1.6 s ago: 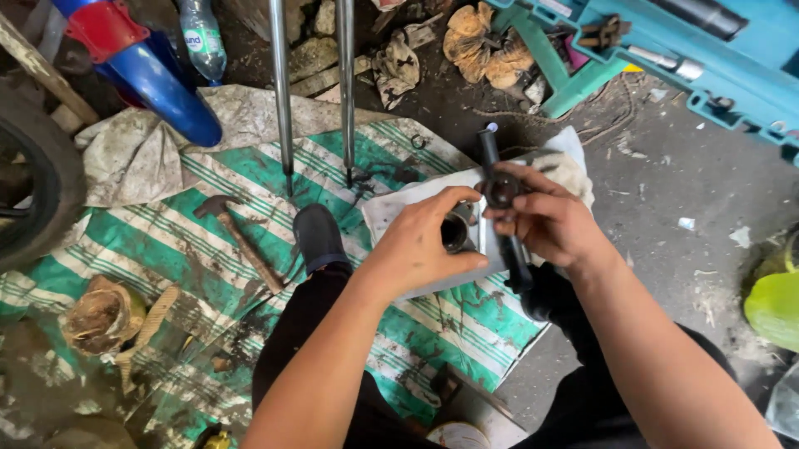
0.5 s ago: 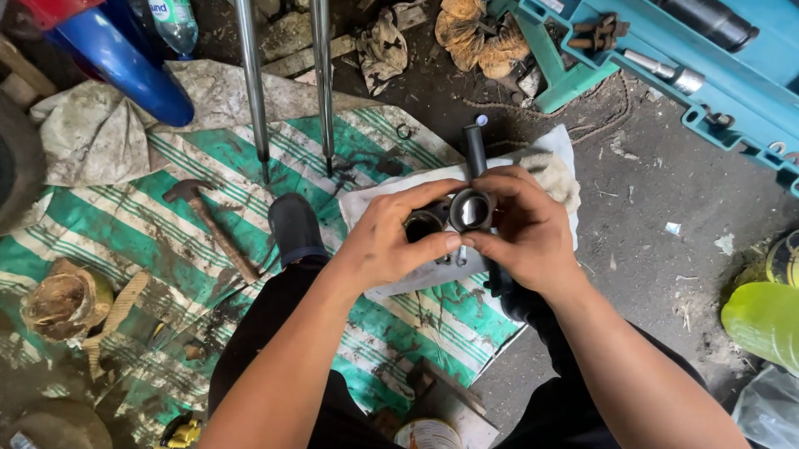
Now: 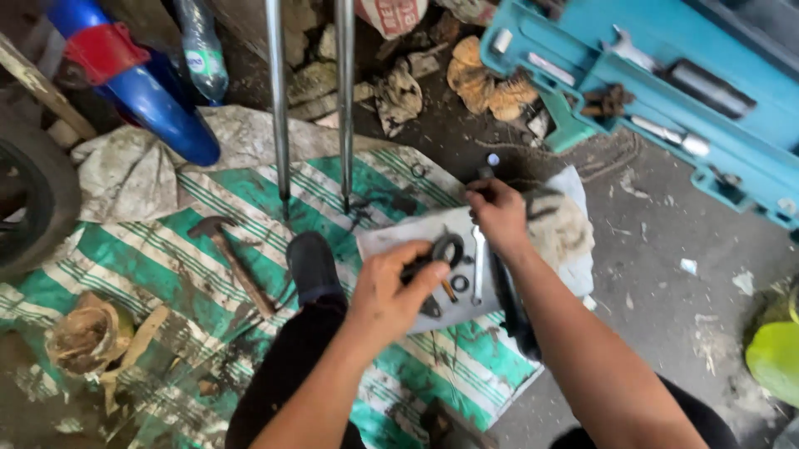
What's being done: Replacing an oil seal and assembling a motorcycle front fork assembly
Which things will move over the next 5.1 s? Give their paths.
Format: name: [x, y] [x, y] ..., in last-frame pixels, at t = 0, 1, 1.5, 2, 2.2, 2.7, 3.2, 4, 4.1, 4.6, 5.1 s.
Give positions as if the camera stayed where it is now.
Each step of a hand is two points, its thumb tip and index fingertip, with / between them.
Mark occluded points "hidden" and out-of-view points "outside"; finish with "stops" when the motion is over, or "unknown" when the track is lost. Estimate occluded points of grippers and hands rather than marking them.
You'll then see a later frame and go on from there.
black fork outer tube: [422, 282] [438, 290] [446, 293] [448, 300] [461, 315] [456, 300] stops
black rubber seal ring: [447, 249] [477, 296] [491, 319] [478, 250] [500, 269] [488, 260] [483, 264] [483, 270] stops
black rubber seal ring: hidden hidden [468, 65] [578, 244] [561, 264] [538, 258] [530, 258] [529, 268] stops
right hand: [469, 195]/[473, 189] [396, 125]/[397, 122] [465, 91]/[467, 79] [572, 274]/[605, 231] [571, 290]/[585, 247] [569, 284]/[559, 239] [552, 283]/[550, 240] [526, 286]/[550, 250] [524, 287]/[552, 251] [523, 291]/[546, 251] [567, 264]/[521, 242]

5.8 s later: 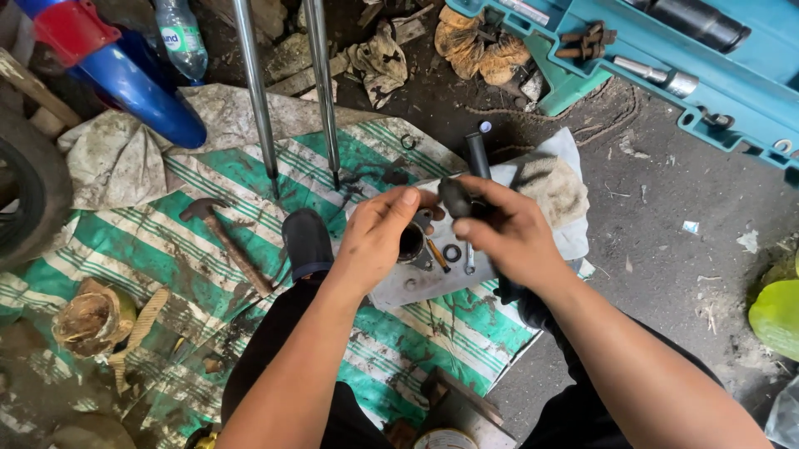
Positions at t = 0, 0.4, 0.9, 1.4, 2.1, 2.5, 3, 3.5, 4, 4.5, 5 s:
black fork outer tube: [409, 242] [403, 239] [420, 232] [436, 242] [386, 229] [399, 245] [401, 248] [427, 239] [443, 246] [450, 237] [452, 245]
black rubber seal ring: [454, 197] [463, 185] [458, 208] [442, 231] [381, 224] [398, 245] [399, 249] [427, 235] [445, 240] [451, 230] [457, 240]
black rubber seal ring: [481, 212] [465, 210] hidden hidden [491, 210] [464, 216] [401, 84] hidden hidden hidden hidden
left hand: [414, 191]/[433, 202] [395, 200]/[429, 179] [435, 262]/[430, 196] [442, 272]/[450, 198] [409, 231]/[411, 196] [423, 250]/[425, 205] [425, 258]/[431, 215] [456, 274]/[445, 190] [456, 280]/[453, 190] [459, 262]/[449, 198] [453, 267]/[456, 212]
right hand: [453, 228]/[456, 187] [474, 199]/[461, 188] [457, 241]/[461, 186] [450, 263]/[453, 206] [484, 219]/[478, 193] [455, 208]/[456, 203] [389, 96]/[404, 95] [483, 226]/[476, 184] [448, 274]/[446, 208] [435, 264]/[433, 206] [437, 265]/[437, 215]

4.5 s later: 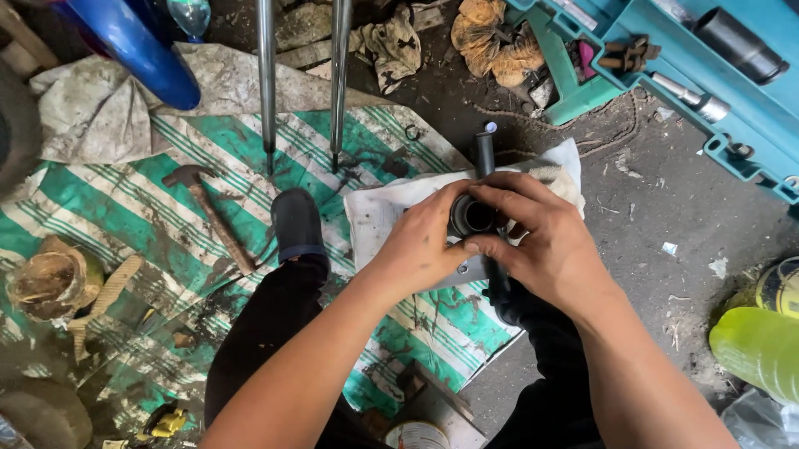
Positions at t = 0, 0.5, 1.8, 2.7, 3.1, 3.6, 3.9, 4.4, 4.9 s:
black fork outer tube: [469, 222] [472, 230] [468, 228] [477, 235] [478, 234] [456, 221] [447, 217] [429, 203] [443, 203]
black rubber seal ring: [477, 215] [482, 224] [503, 217] [489, 234] [489, 232] [458, 215] [446, 211] [426, 196] [438, 196]
left hand: [477, 248]/[473, 184] [471, 252]/[478, 198] [470, 259]/[474, 205] [494, 265]/[493, 212] [496, 268]/[499, 208] [447, 202]/[469, 201] [438, 193]/[458, 198] [426, 180]/[444, 184] [452, 167]/[446, 186]
right hand: [462, 245]/[467, 187] [463, 247]/[470, 197] [510, 210]/[515, 192] [503, 231]/[502, 219] [501, 231]/[502, 224] [496, 217]/[486, 202] [476, 222]/[471, 200] [474, 217]/[464, 181] [449, 210]/[450, 179]

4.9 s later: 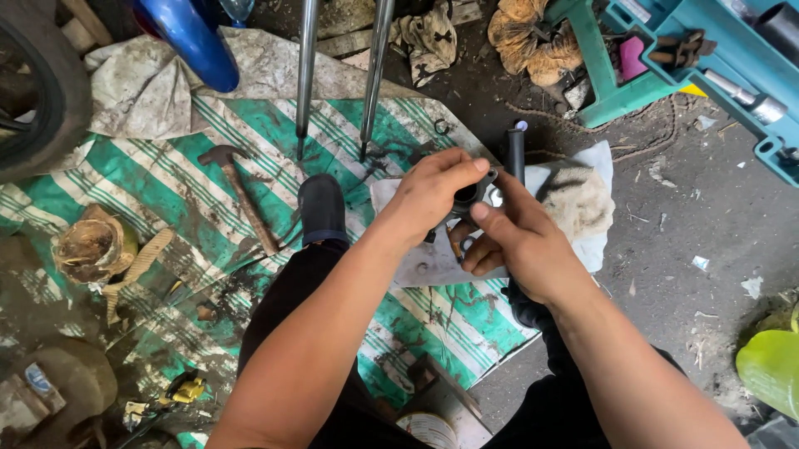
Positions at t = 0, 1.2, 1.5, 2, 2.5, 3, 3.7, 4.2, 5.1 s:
black fork outer tube: [472, 200] [483, 191] [488, 191] [493, 187] [495, 212] [488, 226] [466, 214] stops
black rubber seal ring: [467, 192] [481, 180] [485, 179] [492, 178] [507, 205] [498, 225] [544, 214] [554, 220] [524, 219]
left hand: [484, 164]/[476, 183] [487, 147]/[497, 156] [489, 148]/[496, 160] [483, 209]/[504, 160] [493, 240]/[509, 182] [492, 249]/[506, 214] [474, 241]/[477, 205] [478, 243]/[479, 205] [478, 247]/[481, 207]
right hand: [479, 207]/[480, 176] [503, 172]/[471, 185] [500, 174]/[481, 186] [530, 160]/[485, 170] [499, 241]/[509, 204] [477, 243]/[488, 225] [586, 187]/[531, 189] [597, 191]/[520, 200] [530, 256]/[531, 186]

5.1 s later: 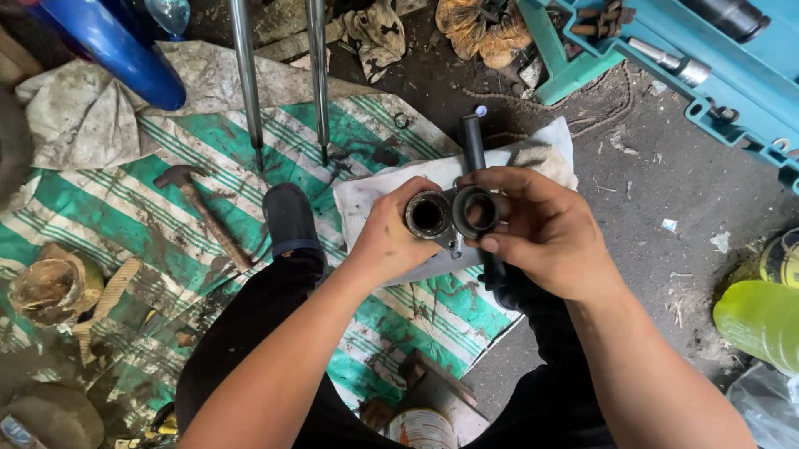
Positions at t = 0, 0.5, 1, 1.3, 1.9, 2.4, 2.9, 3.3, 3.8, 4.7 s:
black fork outer tube: [428, 216] [427, 217] [425, 216] [425, 216] [429, 217] [431, 223] [434, 224] stops
black rubber seal ring: [477, 211] [475, 208] [468, 212] [467, 213] [446, 216] [434, 220] stops
left hand: [441, 242]/[438, 202] [439, 243]/[438, 201] [442, 243]/[439, 202] [443, 243]/[439, 204] [453, 246]/[443, 205] [443, 249]/[445, 203] [448, 250]/[446, 207] [435, 259]/[457, 200] [425, 201]/[451, 202] [422, 196]/[450, 204]
right hand: [487, 246]/[479, 176] [495, 244]/[489, 170] [481, 250]/[482, 181] [481, 250]/[482, 181] [457, 250]/[461, 201] [445, 255]/[445, 210] [449, 252]/[446, 210] [458, 255]/[454, 211] [447, 253]/[448, 210] [449, 220]/[443, 193]

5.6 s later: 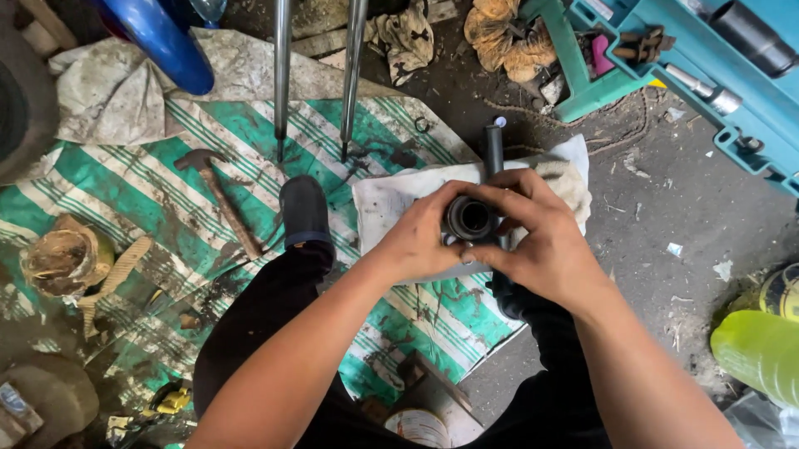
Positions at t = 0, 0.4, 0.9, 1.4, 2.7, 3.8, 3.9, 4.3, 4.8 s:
black fork outer tube: [467, 223] [472, 219] [472, 217] [472, 221] [482, 227] [484, 221] [467, 186] [435, 187] [445, 212]
black rubber seal ring: [472, 217] [479, 214] [476, 212] [480, 218] [552, 177] [640, 180] [648, 188] [663, 203] [646, 207]
left hand: [474, 255]/[482, 193] [471, 244]/[482, 190] [480, 248]/[483, 188] [474, 246]/[482, 199] [486, 256]/[492, 217] [500, 234]/[502, 196] [475, 204]/[462, 161] [467, 151]/[459, 134] [453, 274]/[455, 274]
right hand: [463, 257]/[472, 182] [454, 245]/[470, 186] [467, 236]/[485, 202] [464, 237]/[479, 237] [546, 196]/[549, 155] [639, 199]/[648, 154] [643, 207]/[659, 162] [643, 228]/[670, 179] [627, 231]/[651, 184]

